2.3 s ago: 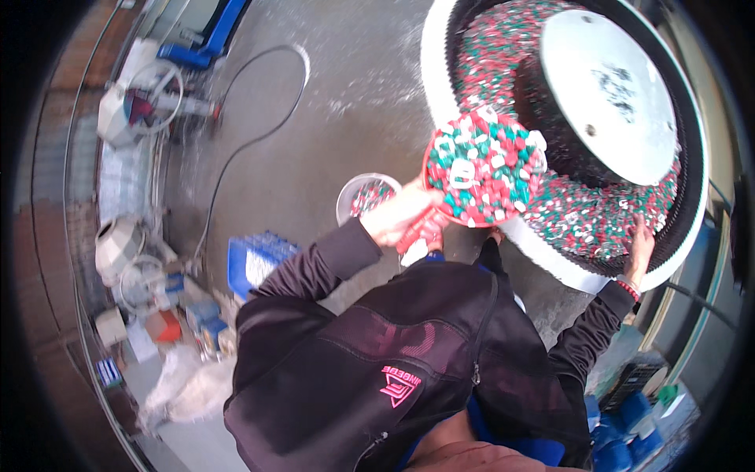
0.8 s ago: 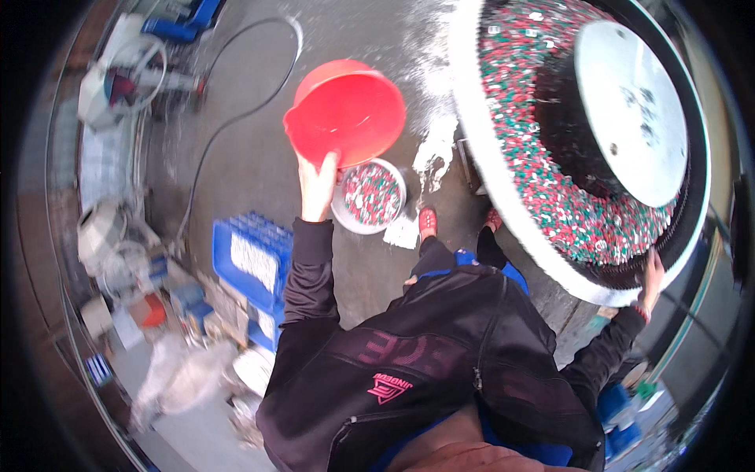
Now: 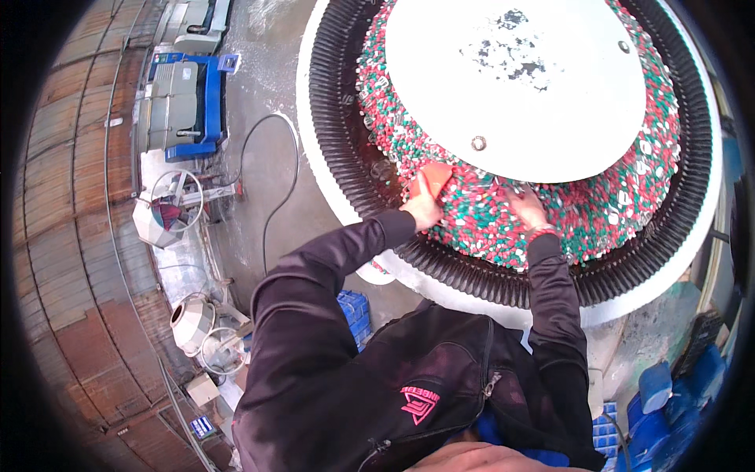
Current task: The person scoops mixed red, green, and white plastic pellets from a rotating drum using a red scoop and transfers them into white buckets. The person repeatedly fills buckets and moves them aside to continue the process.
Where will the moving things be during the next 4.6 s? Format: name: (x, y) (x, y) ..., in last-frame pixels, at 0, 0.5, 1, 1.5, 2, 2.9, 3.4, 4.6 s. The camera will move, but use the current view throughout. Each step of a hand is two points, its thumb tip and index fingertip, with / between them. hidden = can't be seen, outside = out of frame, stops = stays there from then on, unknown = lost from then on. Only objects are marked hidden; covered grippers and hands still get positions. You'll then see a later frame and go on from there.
red plastic scoop: (434, 179) (493, 224) (370, 254) (287, 283) (321, 268) (368, 302) (417, 317) (425, 305)
left hand: (434, 208)/(411, 172) (462, 240)/(461, 238) (357, 286)/(363, 278) (292, 307)/(291, 299) (332, 288)/(321, 272) (372, 319)/(371, 315) (420, 330)/(422, 332) (429, 317)/(429, 322)
right hand: (512, 189)/(524, 189) (556, 221)/(565, 192) (613, 223)/(630, 201) (645, 280)/(645, 260) (646, 377)/(651, 355) (527, 363)/(539, 353) (484, 302)/(489, 293) (472, 274)/(473, 272)

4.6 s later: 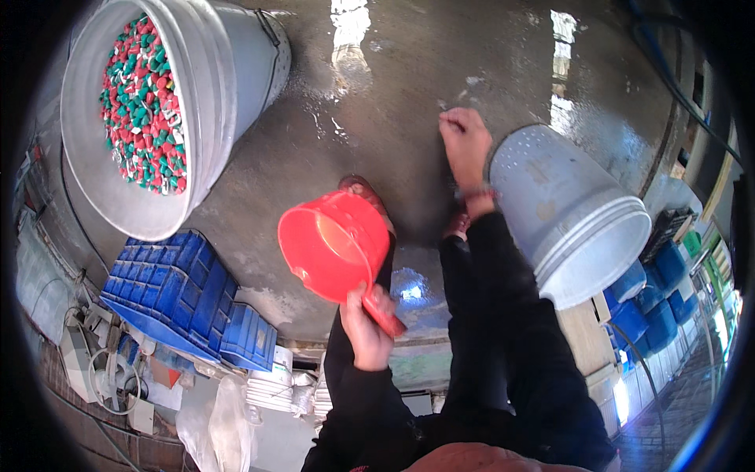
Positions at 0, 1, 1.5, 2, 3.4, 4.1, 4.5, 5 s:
red plastic scoop: (335, 247) (298, 400) hidden hidden hidden hidden hidden hidden
bluish-white perforated bucket: (569, 215) (521, 189) (670, 376) stops
left hand: (360, 283)/(367, 298) (328, 420)/(324, 413) outside unknown
right hand: (450, 125)/(451, 120) (550, 253)/(558, 226) (626, 298)/(626, 255) unknown

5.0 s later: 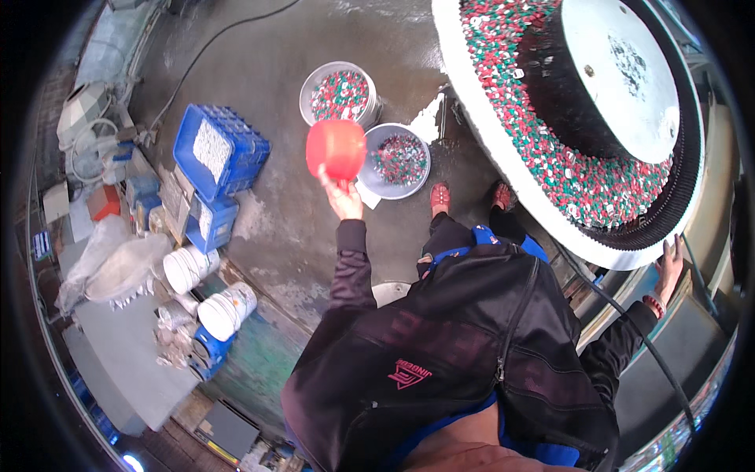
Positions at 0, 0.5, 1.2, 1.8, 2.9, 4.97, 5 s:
red plastic scoop: (336, 150) (513, 11) (545, 172) (578, 167) (353, 150) (521, 150) (504, 149)
left hand: (350, 180)/(317, 165) (489, 18)/outside (552, 178)/(550, 183) (552, 186)/(555, 195) (360, 185)/(344, 160) (499, 193)/(491, 199) (483, 192)/(475, 200)
right hand: (667, 240)/(676, 234) (627, 178)/(634, 174) (579, 158)/(573, 154) (635, 213)/(653, 204) (660, 230)/(673, 220) (620, 205)/(629, 194) (622, 205)/(631, 194)

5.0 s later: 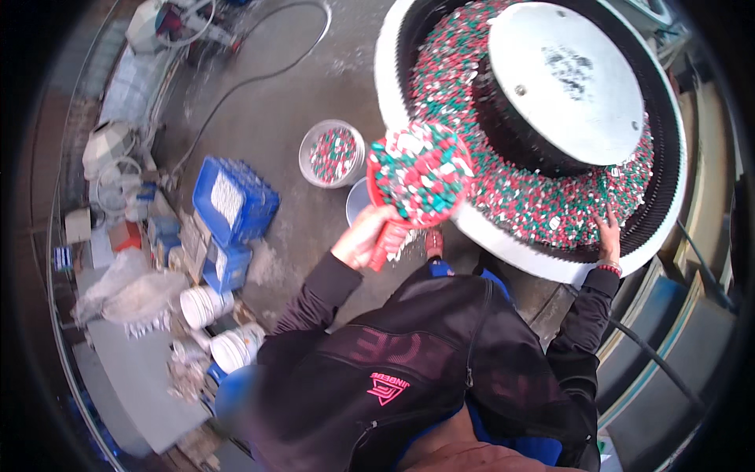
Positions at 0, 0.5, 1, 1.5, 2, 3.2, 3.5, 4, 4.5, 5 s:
red plastic scoop: (419, 177) (328, 199) (315, 141) (447, 74) (498, 179) (341, 182) (336, 197) (321, 129) (451, 84) (504, 179)
left hand: (402, 216)/(397, 224) (331, 228)/(301, 208) (341, 171)/(296, 161) (433, 84)/(438, 55) (497, 197)/(493, 201) (327, 213)/(323, 200) (338, 227)/(315, 201) (339, 158)/(291, 148) (435, 97)/(438, 67) (508, 201)/(499, 198)
right hand: (595, 216)/(606, 203) (611, 218)/(620, 208) (628, 228)/(639, 221) (598, 194)/(608, 191) (533, 180)/(535, 180) (596, 217)/(609, 206) (609, 225)/(623, 217) (628, 233)/(639, 225) (597, 189)/(605, 187) (544, 181)/(541, 192)

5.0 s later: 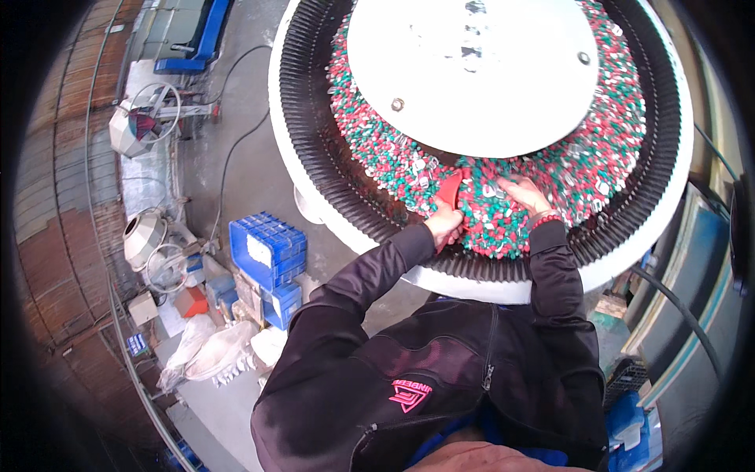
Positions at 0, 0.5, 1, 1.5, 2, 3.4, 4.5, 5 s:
red plastic scoop: (452, 191) (454, 226) (293, 267) (309, 258) (259, 192) (455, 221) (309, 258) (255, 189)
left hand: (461, 216)/(454, 214) (429, 255)/(430, 255) (297, 297)/(296, 296) (321, 281)/(300, 267) (276, 216)/(236, 213) (432, 248)/(431, 245) (324, 280)/(302, 268) (272, 216)/(232, 213)
right hand: (498, 178)/(507, 185) (575, 192)/(595, 166) (564, 191)/(584, 166) (604, 208)/(624, 185) (609, 190)/(624, 172) (581, 183)/(600, 157) (607, 210)/(629, 188) (610, 182)/(623, 163)

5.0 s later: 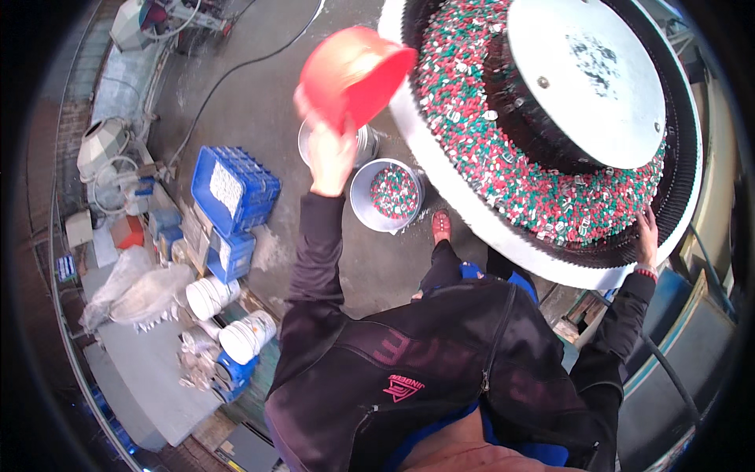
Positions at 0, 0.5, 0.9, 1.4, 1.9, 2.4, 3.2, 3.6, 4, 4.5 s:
red plastic scoop: (352, 78) (458, 96) (512, 169) (556, 193) (398, 177) (326, 201) (414, 52) (452, 74) (500, 166) (564, 199)
left hand: (349, 121)/(303, 93) (442, 112)/(440, 78) (514, 191)/(496, 180) (533, 212)/(531, 205) (378, 224)/(376, 221) (328, 230)/(295, 208) (385, 91)/(358, 53) (437, 87)/(436, 56) (503, 187)/(483, 178) (540, 213)/(539, 208)
right hand: (638, 213)/(645, 204) (582, 183)/(586, 179) (555, 175)/(546, 181) (616, 207)/(627, 195) (626, 205)/(640, 200) (646, 223)/(659, 219) (639, 209)/(643, 204) (598, 187)/(599, 183) (546, 167)/(543, 168) (621, 201)/(620, 193)

